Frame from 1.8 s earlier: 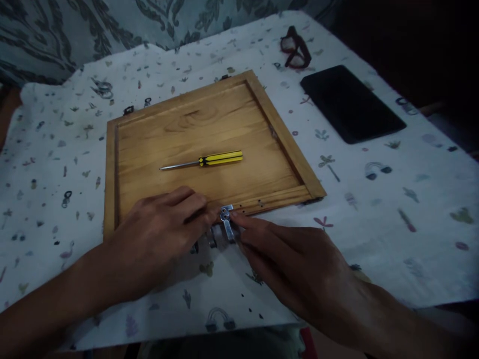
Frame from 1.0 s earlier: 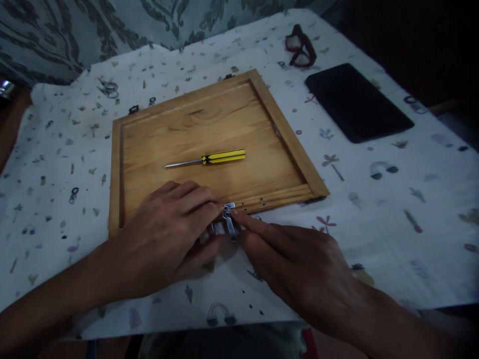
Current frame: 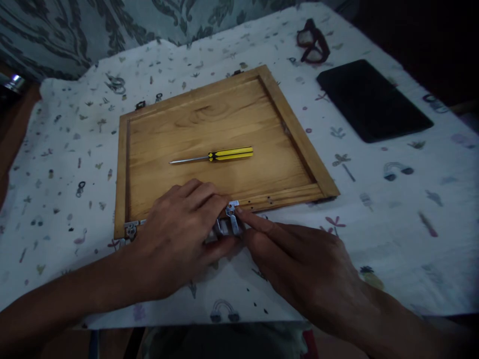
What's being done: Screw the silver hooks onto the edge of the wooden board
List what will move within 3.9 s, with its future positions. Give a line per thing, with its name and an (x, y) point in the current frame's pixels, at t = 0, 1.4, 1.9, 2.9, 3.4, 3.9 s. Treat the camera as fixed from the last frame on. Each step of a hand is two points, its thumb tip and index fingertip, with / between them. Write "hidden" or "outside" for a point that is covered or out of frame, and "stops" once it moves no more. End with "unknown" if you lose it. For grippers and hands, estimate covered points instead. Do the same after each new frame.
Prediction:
left hand: (235, 228)/(225, 216) (236, 231)/(228, 214) (234, 230)/(226, 216) (234, 231)/(229, 214) (240, 231)/(231, 210) (242, 229)/(233, 210)

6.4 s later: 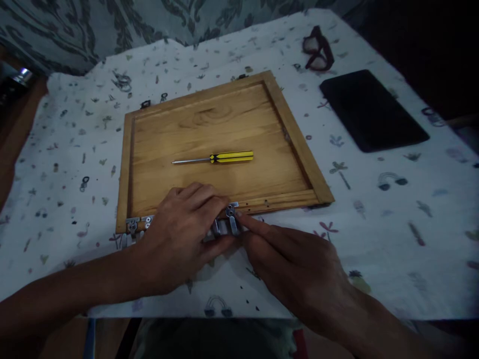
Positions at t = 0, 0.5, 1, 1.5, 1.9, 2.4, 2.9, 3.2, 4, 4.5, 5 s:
left hand: (235, 231)/(229, 212) (236, 231)/(229, 211) (240, 232)/(229, 212) (232, 230)/(226, 215) (229, 230)/(224, 215) (231, 231)/(223, 219) (229, 229)/(224, 218) (228, 231)/(223, 213) (116, 134)/(119, 133) (119, 118)/(112, 112) (116, 106)/(108, 100)
right hand: (256, 242)/(245, 247) (255, 242)/(244, 246) (254, 243)/(242, 245) (257, 241)/(246, 250) (252, 239)/(243, 251) (253, 240)/(244, 251) (254, 240)/(245, 252) (254, 241)/(244, 251) (254, 239)/(236, 236) (257, 234)/(238, 226) (256, 234)/(236, 226)

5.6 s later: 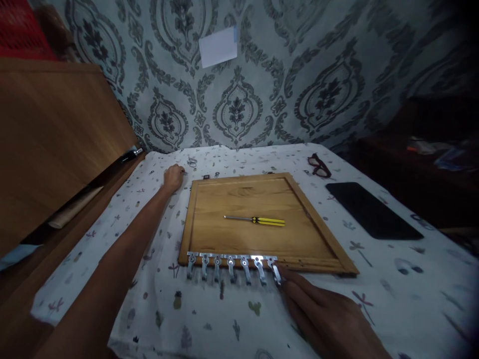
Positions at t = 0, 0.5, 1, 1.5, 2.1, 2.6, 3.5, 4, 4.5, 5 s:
left hand: (188, 173)/(184, 168) (185, 172)/(181, 168) (187, 171)/(183, 167) (229, 202)/(227, 202) (270, 255)/(260, 256) (274, 259)/(261, 259) (282, 259)/(266, 259) (273, 293)/(264, 260) (276, 288)/(265, 263) (275, 282)/(263, 269)
right hand: (297, 292)/(279, 291) (293, 292)/(289, 307) (295, 292)/(288, 303) (295, 295)/(291, 308) (294, 292)/(287, 303) (297, 293)/(286, 301) (296, 292)/(286, 300) (292, 292)/(288, 304) (292, 294)/(283, 298) (291, 294)/(285, 301)

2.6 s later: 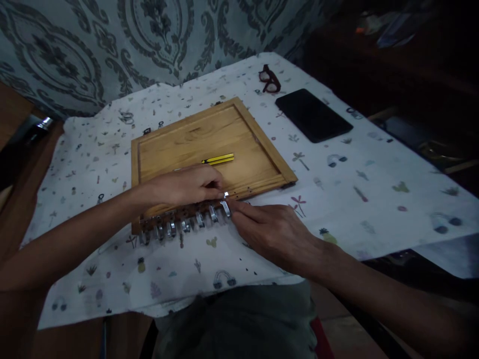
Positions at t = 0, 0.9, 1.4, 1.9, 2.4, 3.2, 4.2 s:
yellow and black screwdriver: (206, 162) (206, 162) (206, 162) (206, 162) (206, 162) (206, 162) (257, 146)
left hand: (222, 194)/(211, 199) (228, 192)/(215, 198) (226, 224)/(216, 199) (228, 219)/(218, 201) (227, 214)/(217, 207) (233, 219)/(215, 212) (232, 218)/(213, 213)
right hand: (243, 216)/(237, 226) (243, 216)/(237, 225) (239, 217)/(238, 228) (240, 219)/(235, 224) (239, 219)/(237, 226) (241, 175)/(235, 172) (316, 64)/(307, 70)

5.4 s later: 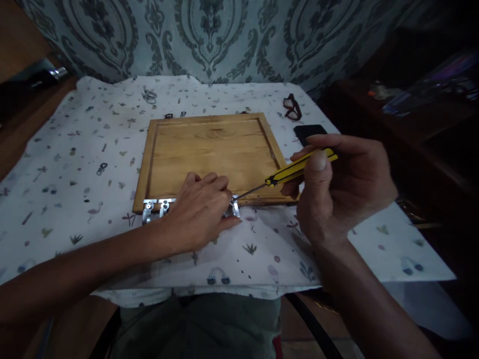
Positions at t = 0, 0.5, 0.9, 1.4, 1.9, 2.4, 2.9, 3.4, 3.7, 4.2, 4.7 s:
yellow and black screwdriver: (280, 177) (278, 180) (273, 179) (260, 169) (259, 167) (257, 168) (251, 170) (252, 171) (247, 171) (242, 171) (240, 171)
right hand: (311, 154)/(308, 140) (306, 164)/(312, 139) (286, 171)/(300, 142) (269, 159)/(278, 129) (276, 154)/(279, 133) (278, 154)/(275, 124) (264, 156)/(270, 135) (261, 154)/(274, 142) (271, 150)/(263, 134) (265, 148)/(252, 134) (256, 155)/(249, 133)

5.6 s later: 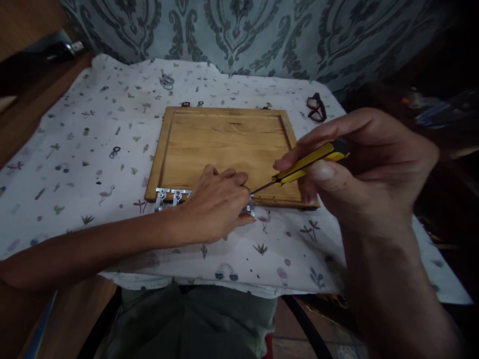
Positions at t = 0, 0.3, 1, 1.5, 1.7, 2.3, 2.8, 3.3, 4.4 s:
right hand: (298, 165)/(310, 135) (303, 166)/(309, 150) (302, 172)/(310, 154) (288, 176)/(297, 161) (290, 176)/(290, 155) (284, 177)/(291, 176) (283, 177)/(287, 160) (283, 178)/(284, 157) (282, 180)/(286, 165)

